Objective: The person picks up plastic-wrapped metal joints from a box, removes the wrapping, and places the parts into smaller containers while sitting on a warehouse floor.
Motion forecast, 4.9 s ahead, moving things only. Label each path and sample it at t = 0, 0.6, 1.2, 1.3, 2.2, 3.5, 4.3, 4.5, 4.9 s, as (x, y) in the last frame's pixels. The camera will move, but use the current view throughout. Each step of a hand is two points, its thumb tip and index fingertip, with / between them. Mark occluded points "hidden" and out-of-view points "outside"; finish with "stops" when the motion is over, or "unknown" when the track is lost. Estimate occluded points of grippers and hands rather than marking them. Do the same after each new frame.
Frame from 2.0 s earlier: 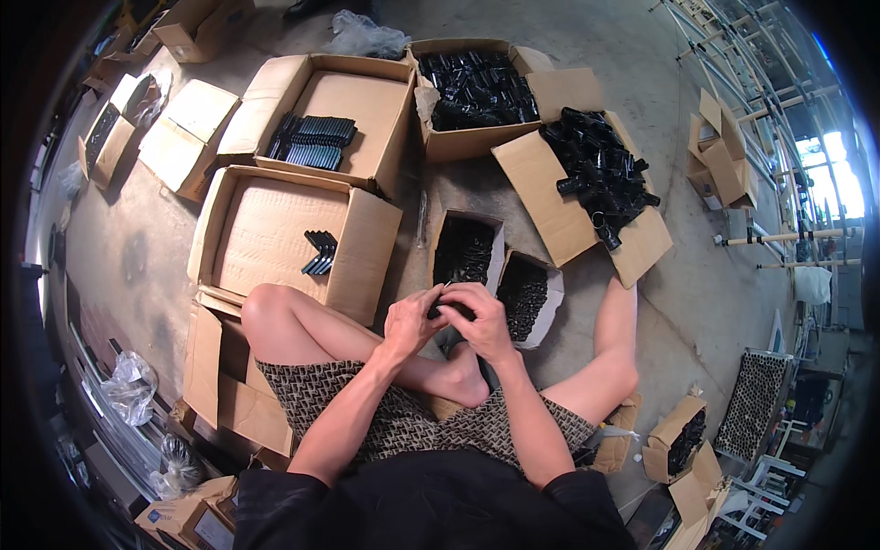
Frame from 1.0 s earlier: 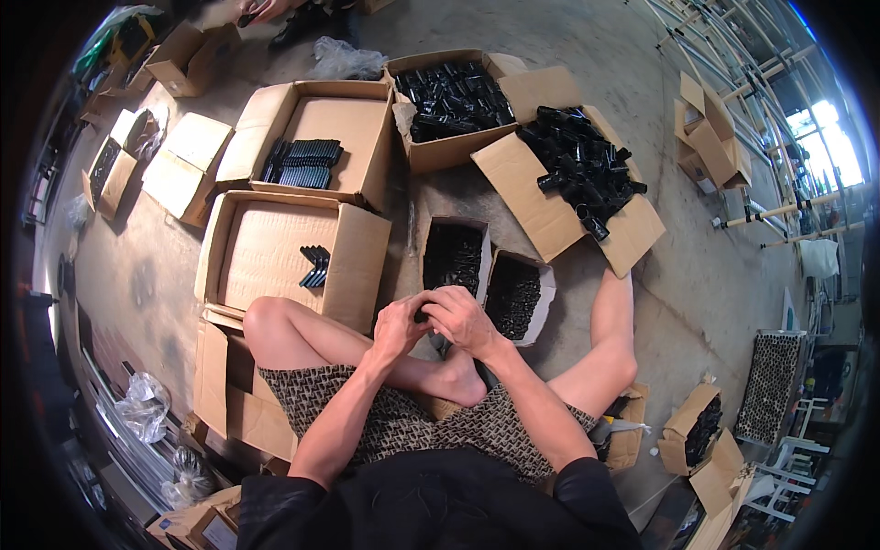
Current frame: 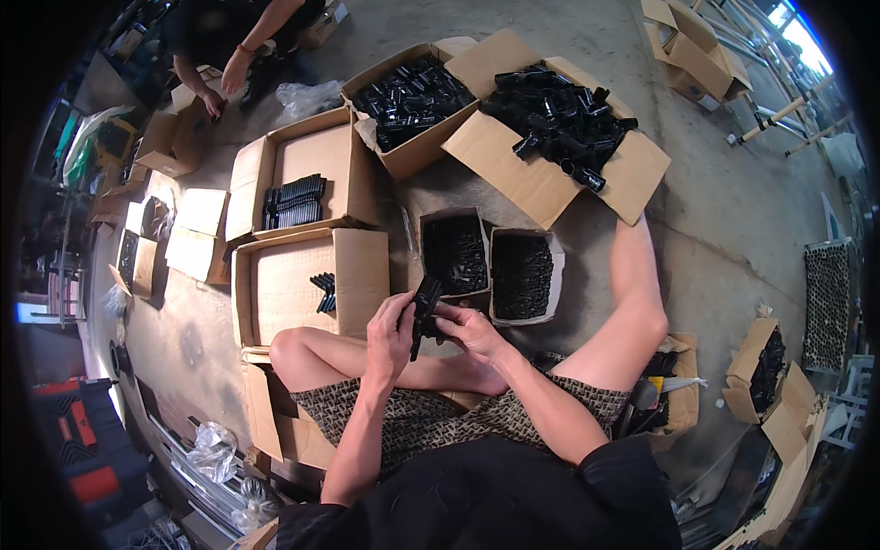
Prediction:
black metal pipe joint: (425, 311) (440, 309) (431, 317) (430, 316) (436, 310) (433, 296) (436, 294) (432, 298) (452, 300)
left hand: (414, 306)/(412, 292) (394, 290)/(391, 283) (431, 311)/(424, 299) (430, 309)/(427, 298) (441, 321)/(427, 300) (438, 305)/(426, 288) (427, 308)/(420, 281) (424, 309)/(418, 283) (445, 305)/(444, 292)
right hand: (437, 323)/(425, 309) (454, 308)/(444, 299) (442, 323)/(435, 316) (441, 321)/(434, 315) (453, 272)/(454, 273) (439, 319)/(432, 297) (438, 320)/(431, 303) (437, 322)/(430, 306) (455, 307)/(458, 303)

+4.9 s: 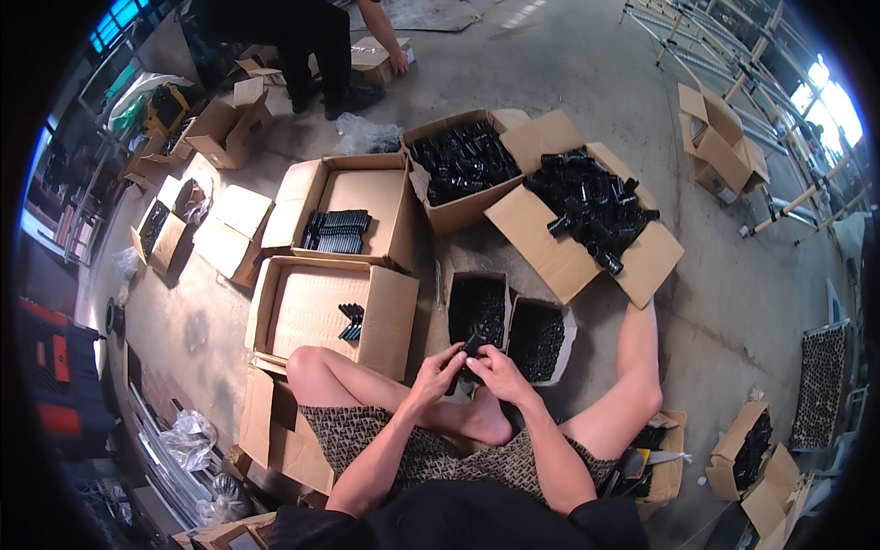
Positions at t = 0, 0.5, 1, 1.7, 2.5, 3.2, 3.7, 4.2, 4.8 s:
left hand: (463, 355)/(464, 344) (467, 338)/(480, 347) (469, 340)/(479, 353) (458, 346)/(461, 339) (461, 348)/(460, 337) (461, 348)/(463, 337) (461, 348)/(459, 336) (462, 348)/(463, 337) (457, 349)/(454, 340)
right hand: (473, 359)/(475, 356) (529, 358)/(530, 346) (517, 347)/(517, 348) (472, 352)/(472, 348) (473, 353)/(472, 353) (476, 353)/(476, 350) (472, 350)/(470, 353) (475, 350)/(472, 354) (466, 358)/(468, 361)

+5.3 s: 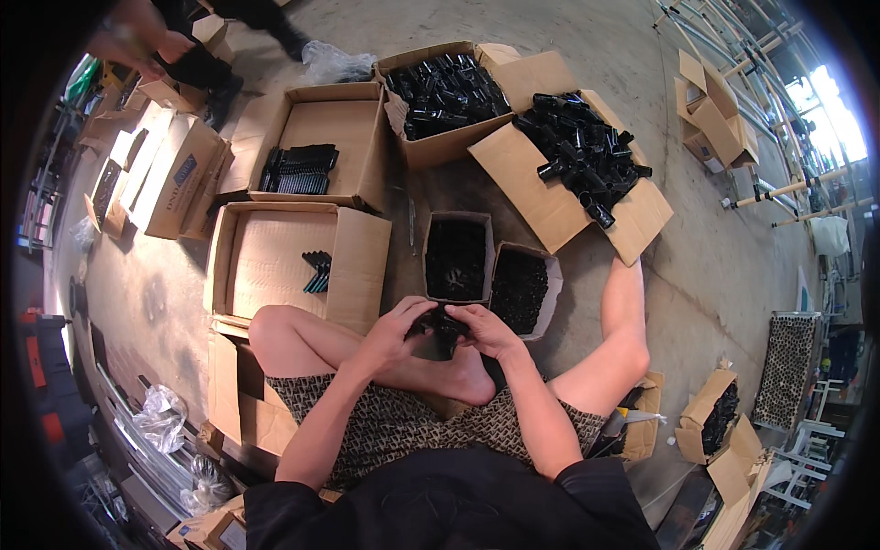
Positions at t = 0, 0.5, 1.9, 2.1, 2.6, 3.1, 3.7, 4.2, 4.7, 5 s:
black metal pipe joint: (437, 326) (419, 303) (420, 299) (424, 297) (430, 303) (434, 302) (429, 320) (433, 315) stops
left hand: (430, 338)/(433, 304) (415, 306)/(406, 281) (415, 304)/(403, 280) (417, 299)/(413, 285) (422, 310)/(421, 291) (428, 312)/(428, 293) (419, 307)/(424, 305) (427, 305)/(427, 297) stops
right hand: (450, 306)/(441, 316) (442, 272)/(449, 269) (445, 296)/(447, 286) (433, 319)/(429, 303) (434, 316)/(426, 304) (434, 315)/(430, 308) (492, 312)/(500, 302) (502, 314)/(501, 312) (451, 314)/(450, 302) (445, 312)/(448, 301)

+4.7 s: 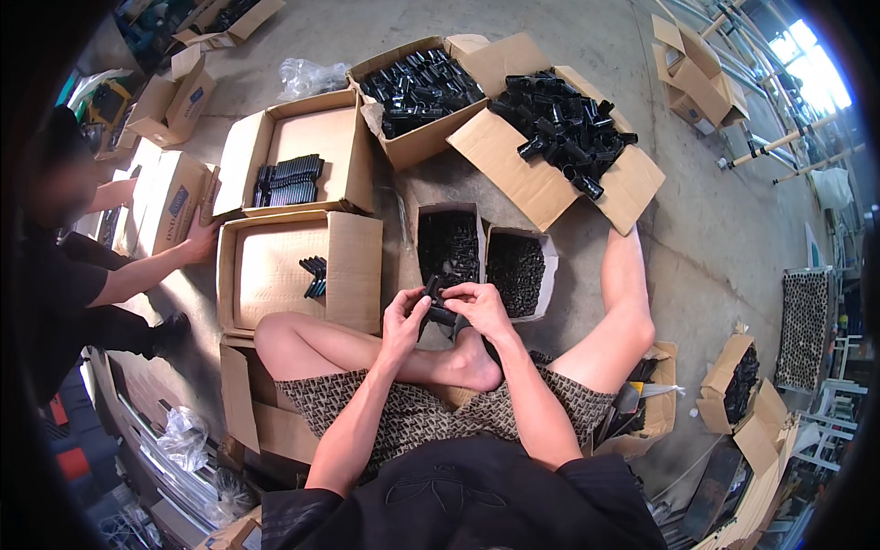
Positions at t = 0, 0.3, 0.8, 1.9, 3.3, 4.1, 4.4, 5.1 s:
black metal pipe joint: (433, 304) (433, 300) (431, 298) (430, 297) (432, 302) (576, 73) hidden hidden
black angled metal pipe joint: hidden hidden hidden hidden hidden (311, 266) (322, 278) (290, 274)
left hand: (427, 298)/(426, 290) (428, 299)/(425, 292) (426, 299)/(421, 291) (427, 298)/(422, 289) (424, 296)/(424, 295) (341, 275)/(335, 270) (325, 274)/(314, 287) (301, 269)/(293, 275)
right hand: (449, 303)/(447, 291) (443, 302)/(444, 291) (439, 299)/(442, 291) (441, 297)/(441, 299) (431, 311)/(435, 313) (601, 76)/(592, 88) (553, 154)/(548, 157) (474, 281)/(473, 278)

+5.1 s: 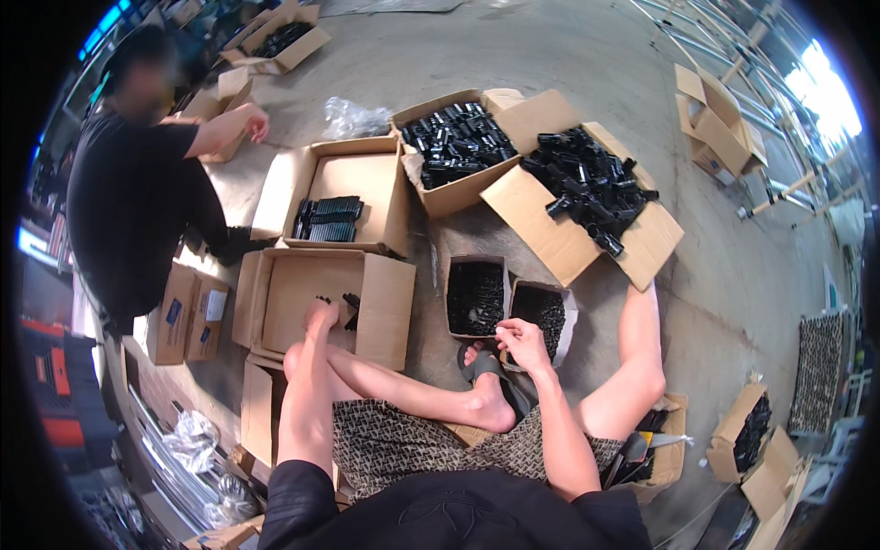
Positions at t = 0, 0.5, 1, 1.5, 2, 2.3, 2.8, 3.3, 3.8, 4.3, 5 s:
black angled metal pipe joint: (325, 304) (428, 322) (433, 339) (447, 354) (414, 317) (425, 320) (452, 332) (453, 345) (453, 346) (452, 344) (459, 354)
left hand: (336, 301)/(326, 305) (431, 323)/(427, 320) (435, 348)/(427, 343) (450, 364)/(449, 343) (410, 314)/(420, 314) (419, 317)/(431, 316) (445, 333)/(453, 335) (447, 334)/(451, 351) (445, 333)/(450, 357) (444, 335)/(450, 349) (456, 355)/(464, 355)
right hand: (500, 330)/(499, 327) (431, 349)/(444, 328) (459, 350)/(460, 341) (456, 344)/(455, 340) (466, 310)/(471, 302) (469, 304)/(472, 301) (458, 328)/(459, 328) (459, 345)/(458, 340) (462, 349)/(461, 343) (452, 355)/(456, 344) (470, 341)/(468, 330)

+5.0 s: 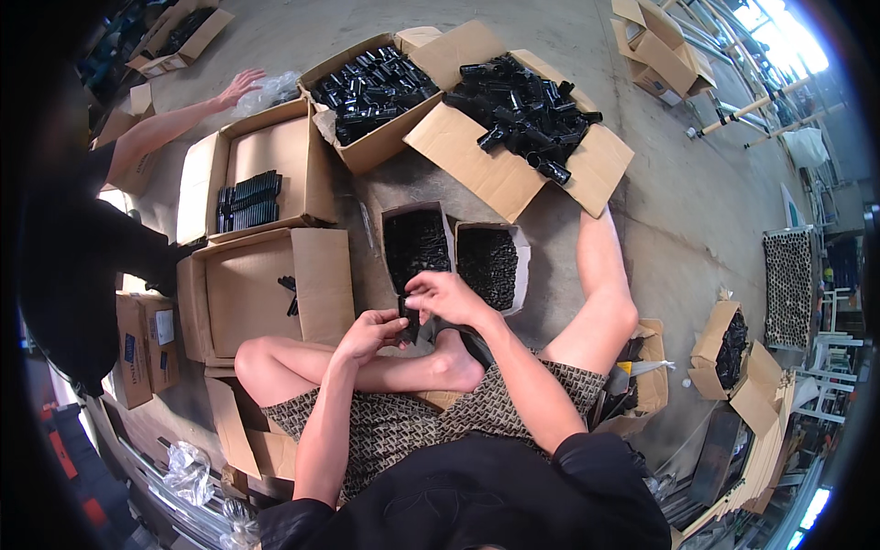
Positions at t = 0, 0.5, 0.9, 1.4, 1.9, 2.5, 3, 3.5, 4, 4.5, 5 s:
black angled metal pipe joint: (408, 316) (399, 300) (405, 299) (406, 298) (405, 301) (405, 300) (405, 300) (405, 299) (402, 299) (417, 305) (415, 299)
left hand: (406, 318)/(414, 316) (394, 302)/(405, 305) (402, 300)/(410, 298) (405, 299)/(410, 297) (405, 299)/(402, 291) (404, 301)/(397, 289) (406, 301)/(399, 289) (406, 301)/(400, 290) (399, 299)/(407, 304) (274, 203)/(269, 208) (263, 203)/(260, 205)
right hand: (416, 300)/(413, 288) (479, 287)/(481, 277) (473, 282)/(477, 276) (416, 298)/(417, 291) (416, 299)/(418, 293) (415, 295)/(423, 298) (417, 296)/(422, 298) (419, 299)/(424, 299) (411, 314)/(413, 300) (421, 299)/(425, 302) (417, 300)/(423, 297)

